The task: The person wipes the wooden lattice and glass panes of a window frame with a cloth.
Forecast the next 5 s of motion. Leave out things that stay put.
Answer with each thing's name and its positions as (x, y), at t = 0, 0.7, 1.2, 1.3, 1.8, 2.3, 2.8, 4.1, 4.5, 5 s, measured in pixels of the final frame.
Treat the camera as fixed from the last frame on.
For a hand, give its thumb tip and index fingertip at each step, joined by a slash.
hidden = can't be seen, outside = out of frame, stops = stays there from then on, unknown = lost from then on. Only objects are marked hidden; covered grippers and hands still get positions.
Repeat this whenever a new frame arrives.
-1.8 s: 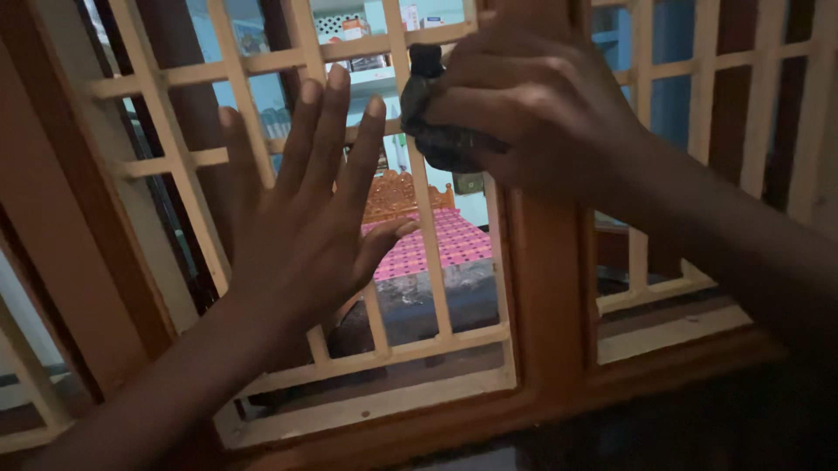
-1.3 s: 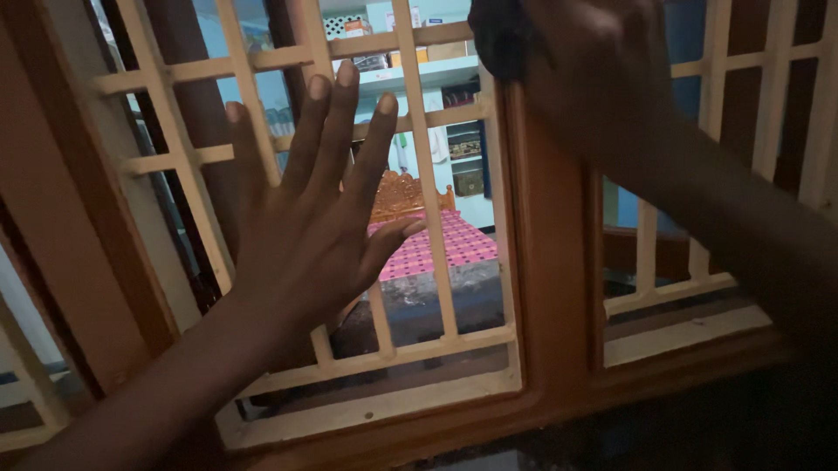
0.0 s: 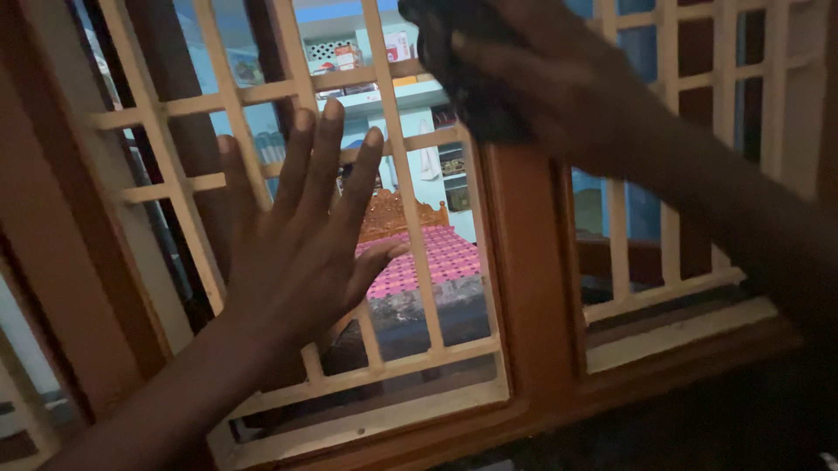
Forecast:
dark cleaning cloth: (471, 68) (455, 60) (457, 44) (433, 43) (405, 86) (430, 240) (405, 147) (298, 72) (371, 74) (454, 76)
left hand: (400, 255)/(371, 143) (403, 258)/(374, 141) (408, 259)/(375, 141) (408, 257)/(371, 139) (404, 254)/(380, 145) (404, 265)/(399, 161) (398, 278)/(402, 173) (321, 290)/(345, 157) (334, 294)/(363, 165) (307, 254)/(312, 146)
right hand: (473, 109)/(456, 40) (467, 129)/(444, 36) (470, 33)/(467, 5) (460, 46)/(456, 21) (409, 109)/(363, 42) (434, 261)/(409, 241) (381, 258)/(360, 245) (305, 69)/(312, 63) (362, 203)/(337, 191) (426, 74)/(428, 69)

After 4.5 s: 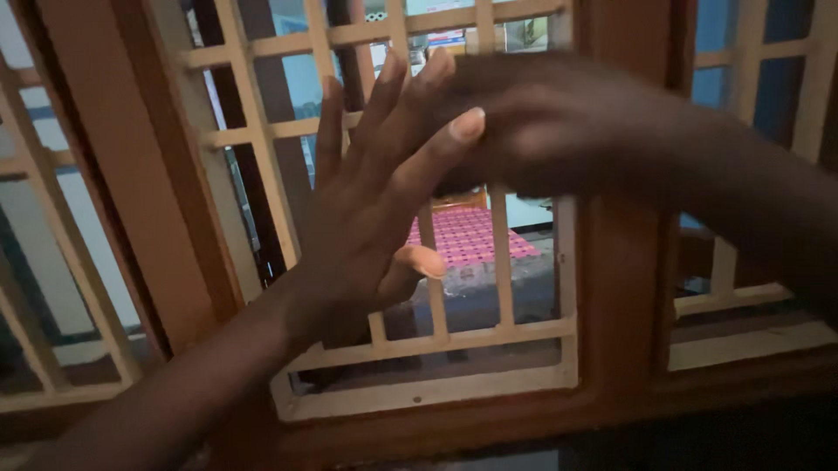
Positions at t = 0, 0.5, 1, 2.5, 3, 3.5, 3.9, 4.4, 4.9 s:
dark cleaning cloth: (476, 15) (570, 23) (445, 104) (444, 38) (449, 46) (476, 97) (442, 34) (459, 86) (458, 9)
left hand: (436, 260)/(476, 117) (407, 213)/(420, 91) (476, 220)/(485, 113) (448, 119)/(472, 52) (479, 143)/(438, 144) (454, 165)/(488, 84) (426, 88)/outside (482, 136)/(478, 55) outside
right hand: (457, 163)/(433, 147) (538, 18)/(538, 14) (450, 214)/(388, 80) unknown

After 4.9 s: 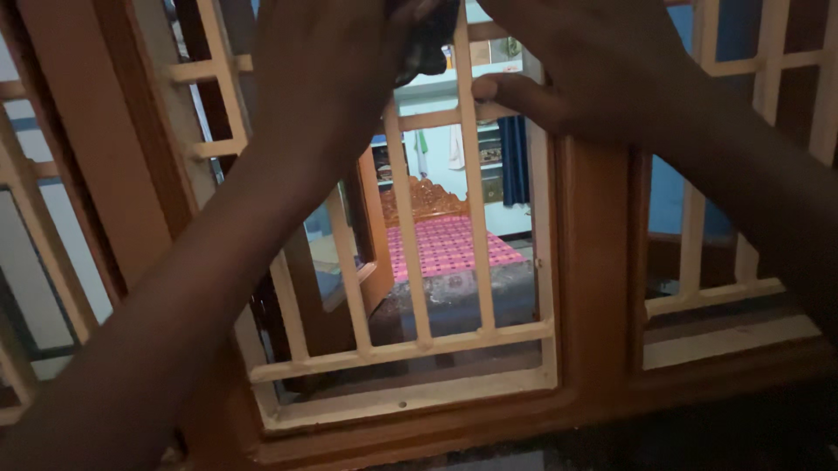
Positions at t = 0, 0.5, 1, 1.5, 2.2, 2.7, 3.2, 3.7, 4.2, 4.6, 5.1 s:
dark cleaning cloth: (424, 39) (423, 108) (423, 24) (429, 50) (426, 31) (435, 68) (451, 111) (438, 59) (429, 145) (402, 57) (380, 110)
left hand: (431, 25)/outside (432, 133)/(442, 52) (384, 15)/outside (426, 80)/outside (403, 34)/outside (413, 105)/(431, 15) (424, 150)/(447, 83) (409, 93)/(441, 6) (435, 181)/(459, 143) (394, 109)/(422, 43) (378, 135)/(372, 76)
right hand: (480, 97)/(481, 1) (475, 102)/outside (478, 101)/outside (480, 98)/outside (480, 96)/outside (479, 97)/outside (479, 99)/outside (472, 100)/outside (470, 100)/outside (468, 101)/outside (475, 98)/outside

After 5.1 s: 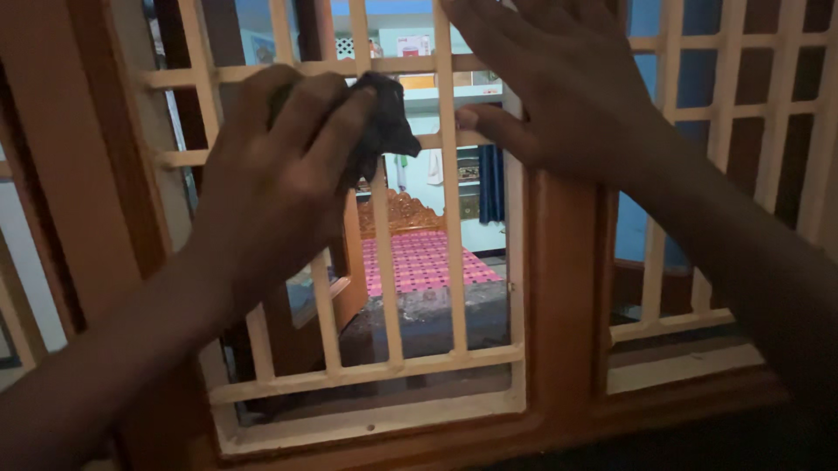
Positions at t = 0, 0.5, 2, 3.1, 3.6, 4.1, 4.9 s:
dark cleaning cloth: (369, 124) (346, 32) (449, 93) (450, 115) (389, 164) (386, 234) (303, 127)
left hand: (366, 149)/(363, 91) (319, 69)/(325, 27) (459, 162)/(450, 178) (443, 154)/(438, 66) (320, 86)/(321, 60) (288, 59)/(276, 56) (227, 78)/(226, 75)
right hand: (461, 117)/(459, 8) (459, 113)/(454, 5) (542, 43)/(543, 42) (480, 131)/(484, 79) (374, 170)/(365, 150) (375, 236)/(343, 195) (324, 146)/(275, 72)

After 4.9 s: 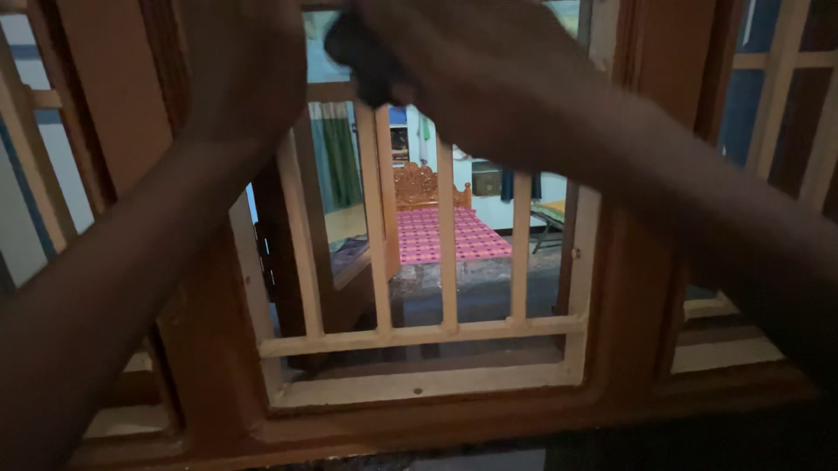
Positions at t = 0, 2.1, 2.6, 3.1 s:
dark cleaning cloth: (369, 59) hidden outside (316, 54)
left hand: (274, 11)/(274, 7) outside outside (294, 59)/outside

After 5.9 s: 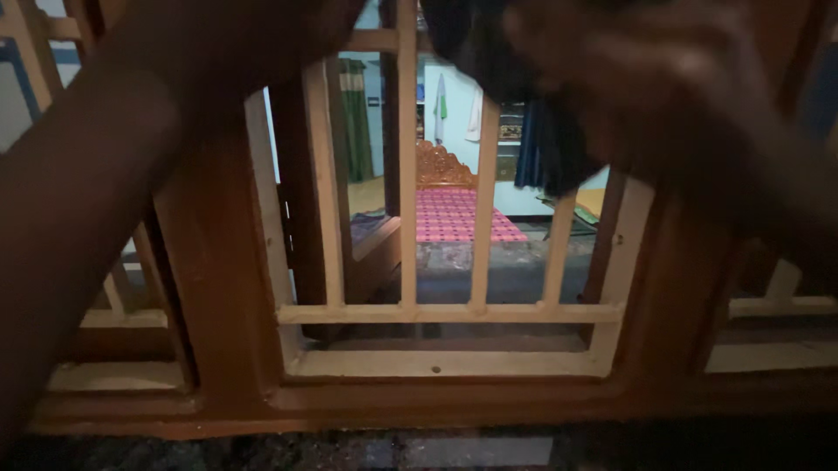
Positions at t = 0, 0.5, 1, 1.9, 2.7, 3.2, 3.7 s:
dark cleaning cloth: (517, 72) (560, 50) (633, 46) (642, 53) (597, 52) (581, 94) (574, 81)
right hand: (565, 82)/(536, 57) (587, 79)/(572, 19) (661, 35)/outside (685, 94)/(653, 62) (622, 117)/(618, 88) (633, 139)/(621, 132) (632, 141)/(622, 124)

